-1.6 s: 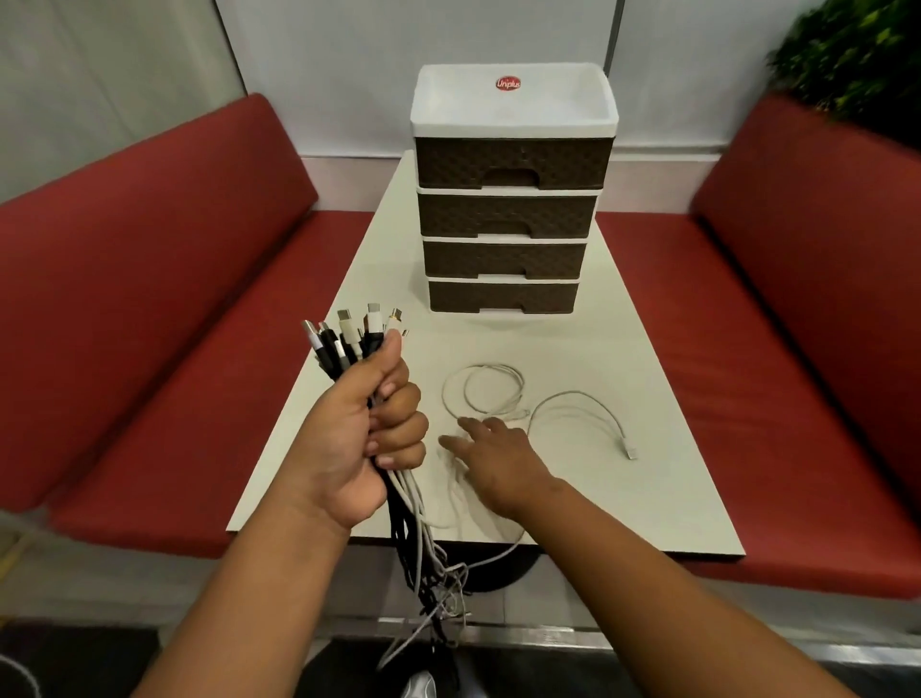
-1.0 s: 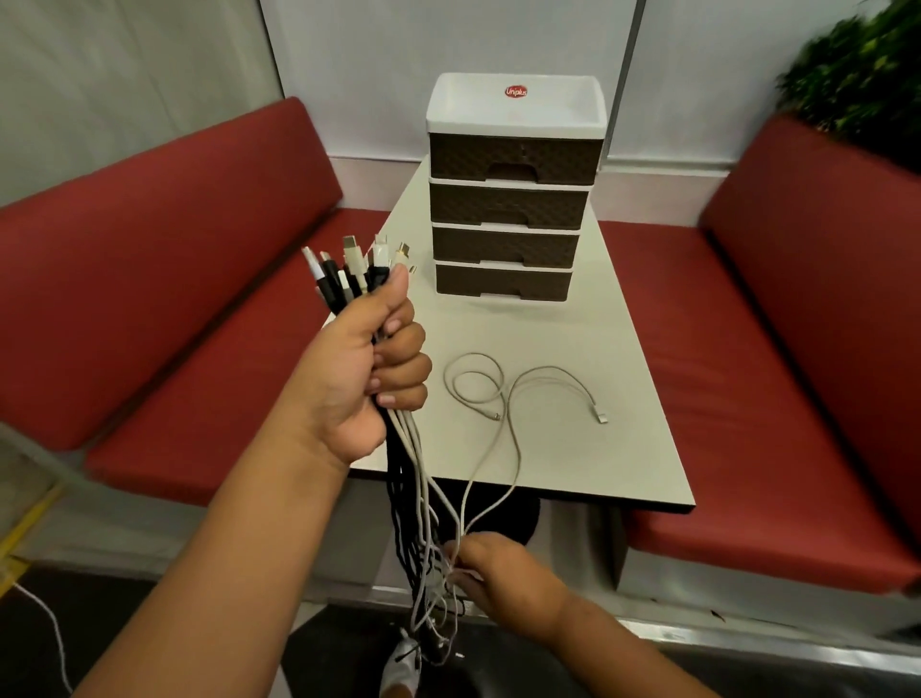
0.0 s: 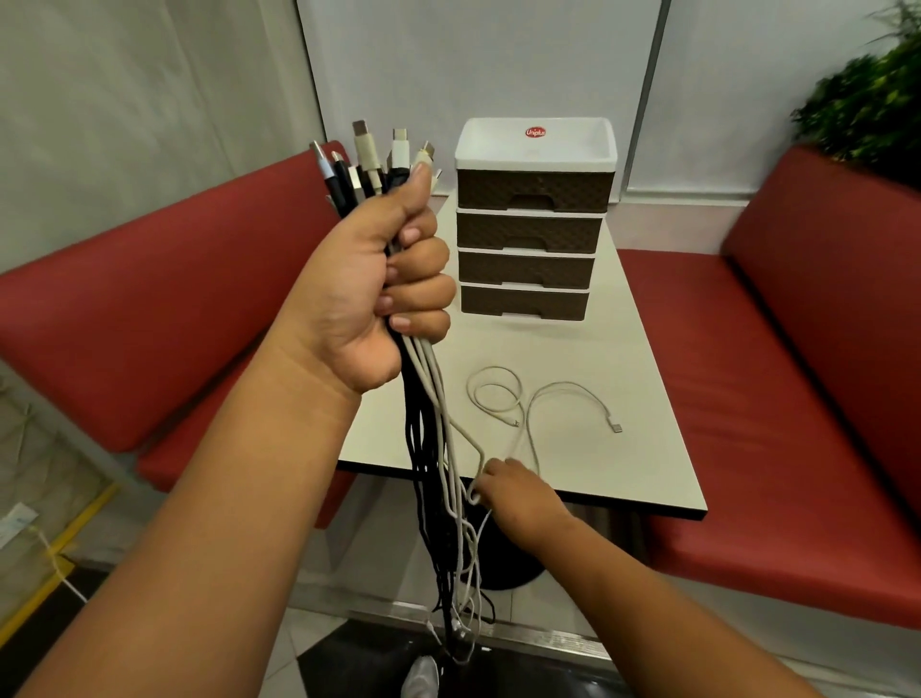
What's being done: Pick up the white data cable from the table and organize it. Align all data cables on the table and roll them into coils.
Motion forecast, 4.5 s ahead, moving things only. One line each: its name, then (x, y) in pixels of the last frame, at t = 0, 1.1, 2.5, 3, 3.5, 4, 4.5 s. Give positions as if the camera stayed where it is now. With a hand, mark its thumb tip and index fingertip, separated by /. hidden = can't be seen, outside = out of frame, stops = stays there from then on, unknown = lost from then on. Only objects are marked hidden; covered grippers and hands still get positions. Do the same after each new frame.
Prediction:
bundle of black and white data cables: (432, 439) (460, 410) (530, 370) (550, 310) (444, 383) (440, 375) (414, 378)
left hand: (424, 171)/(404, 239) (471, 137)/(445, 197) (434, 49)/(423, 118) (365, 108)/(355, 159) (309, 267)/(308, 295) (332, 306)/(324, 332) (327, 323)/(307, 338)
right hand: (489, 494)/(482, 488) (545, 635)/(541, 629) (594, 546)/(605, 554) (715, 347)/(729, 355) (529, 427)/(546, 386) (355, 377)/(363, 366) (444, 381)/(467, 377)

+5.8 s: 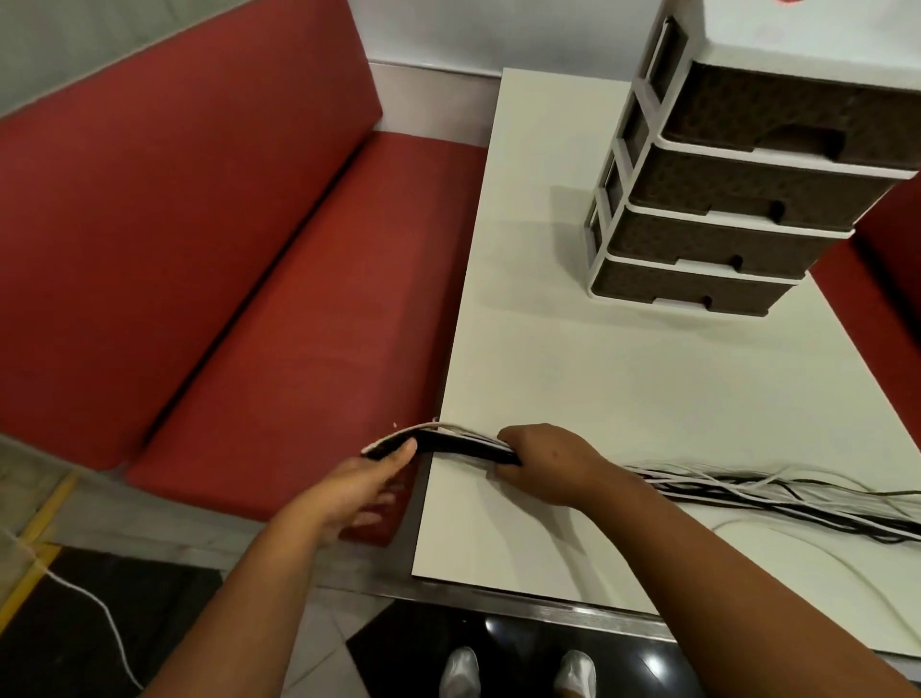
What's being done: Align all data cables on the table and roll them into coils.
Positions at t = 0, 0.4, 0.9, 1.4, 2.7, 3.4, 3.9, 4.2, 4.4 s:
bundle of black and white data cables: (655, 482) (663, 475) (607, 456) (631, 463) (640, 466) (644, 463) (664, 469) (699, 472) (697, 473)
left hand: (423, 440)/(416, 475) (466, 444)/(474, 430) (484, 451)/(460, 467) (471, 457)/(466, 458) (473, 449)/(467, 453) (480, 444)/(463, 462) (507, 490)/(468, 410) (669, 497)/(682, 424) (679, 472)/(668, 474)
right hand: (491, 465)/(503, 461) (490, 457)/(496, 455) (631, 464)/(630, 458) (677, 492)/(679, 416) (696, 489)/(718, 426) (696, 475)/(705, 462) (703, 478)/(722, 479) (705, 478)/(719, 478) (720, 486)/(721, 470)

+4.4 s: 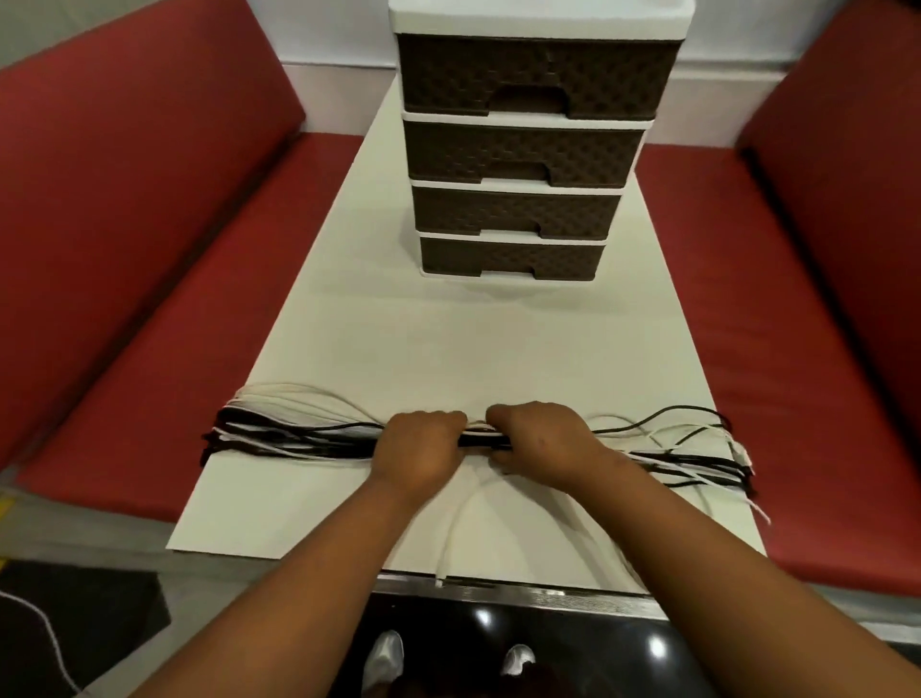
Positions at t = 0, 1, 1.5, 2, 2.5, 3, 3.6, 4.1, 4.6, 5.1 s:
left hand: (464, 436)/(453, 439) (460, 436)/(449, 431) (458, 435)/(444, 440) (459, 437)/(446, 444) (447, 440)/(442, 439) (445, 441)/(443, 438) (462, 431)/(451, 429) (456, 439)/(448, 437) (453, 439)/(445, 441) (458, 431)/(450, 428)
right hand: (493, 447)/(500, 431) (582, 493)/(591, 488) (805, 416)/(796, 417) (599, 455)/(599, 431) (737, 422)/(759, 424) (774, 404)/(792, 411) (552, 456)/(540, 422) (672, 434)/(699, 423) (732, 361)/(734, 360) (738, 415)/(754, 404)

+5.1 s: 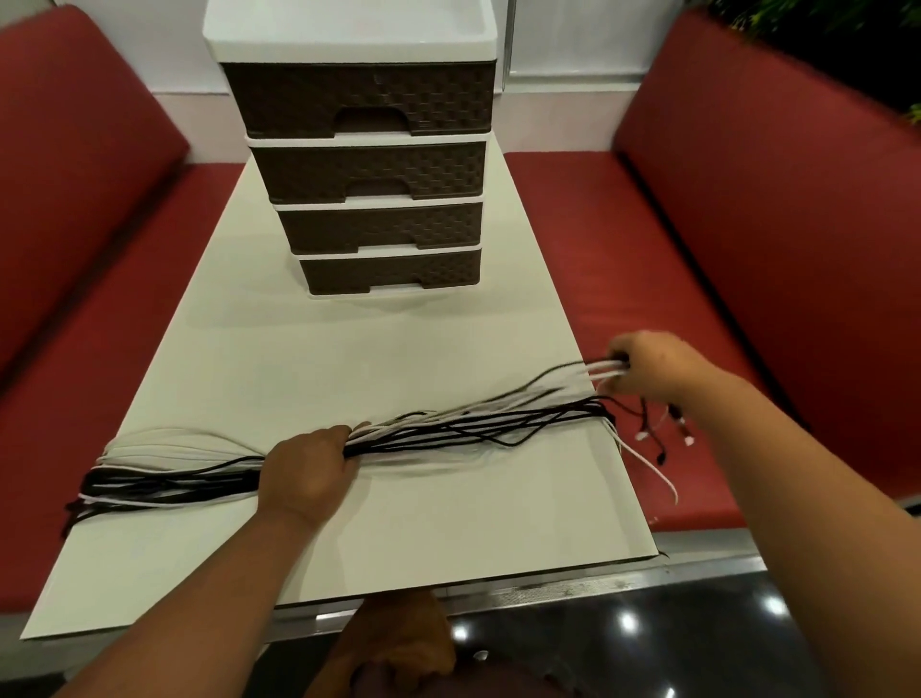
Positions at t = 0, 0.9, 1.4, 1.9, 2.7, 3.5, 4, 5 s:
bundle of black and white data cables: (360, 439) (360, 442) (362, 445) (385, 447) (391, 450) (414, 445) (419, 444) (399, 445)
left hand: (352, 448)/(346, 447) (353, 448)/(347, 446) (354, 453)/(360, 444) (414, 499)/(383, 393) (489, 435)/(465, 454) (481, 440)/(468, 452) (482, 438)/(469, 454) (489, 430)/(469, 452)
right hand: (604, 388)/(615, 377) (398, 484)/(387, 421) (490, 453)/(506, 442) (493, 453)/(506, 445) (602, 390)/(614, 405) (649, 305)/(639, 310) (728, 268)/(716, 267) (594, 419)/(580, 398)

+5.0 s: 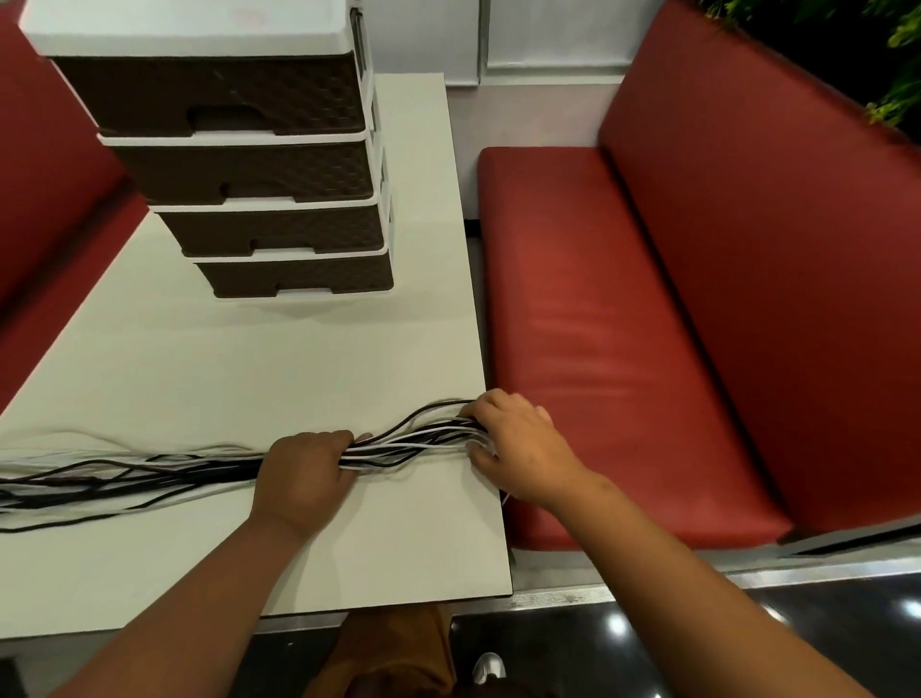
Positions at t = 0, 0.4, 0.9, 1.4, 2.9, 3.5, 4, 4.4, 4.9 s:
left hand: (358, 450)/(338, 472) (355, 454)/(340, 469) (354, 455)/(339, 469) (351, 456)/(338, 469) (347, 459)/(337, 469) (339, 471)/(335, 470) (345, 460)/(335, 470) (346, 461)/(336, 469) (358, 443)/(339, 469)
right hand: (468, 442)/(461, 418) (474, 480)/(498, 465) (539, 477)/(558, 466) (601, 418)/(608, 402) (482, 405)/(473, 376) (405, 489)/(415, 486) (533, 398)/(568, 419) (572, 406)/(543, 378) (438, 443)/(441, 428)

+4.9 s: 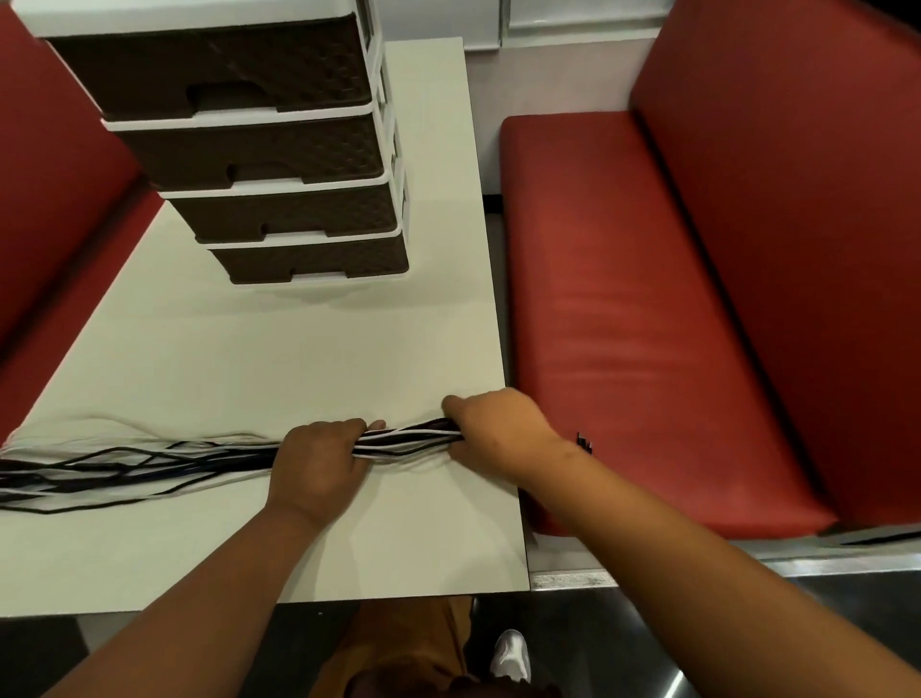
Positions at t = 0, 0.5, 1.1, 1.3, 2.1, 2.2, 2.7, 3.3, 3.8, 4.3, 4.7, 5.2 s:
bundle of black and white data cables: (262, 458) (263, 457) (277, 451) (297, 450) (335, 451) (342, 451) (342, 450) (338, 450) (330, 452) (275, 457) (247, 459) (240, 460)
left hand: (373, 432)/(355, 458) (364, 446)/(351, 460) (469, 422)/(467, 408) (460, 457)/(463, 447) (455, 447)/(460, 434) (459, 445)/(461, 434) (457, 450)/(459, 432) (451, 456)/(460, 432) (453, 453)/(461, 435) (465, 446)/(465, 394) (366, 499)/(347, 408) (315, 467)/(318, 456)
right hand: (454, 433)/(458, 418) (485, 436)/(508, 439) (481, 438)/(493, 436) (511, 475)/(515, 463) (629, 470)/(632, 461) (643, 444)/(646, 437) (604, 442)/(584, 414) (593, 464)/(621, 487) (580, 416)/(562, 365) (494, 441)/(488, 436) (497, 457)/(497, 455) (492, 441)/(501, 436)

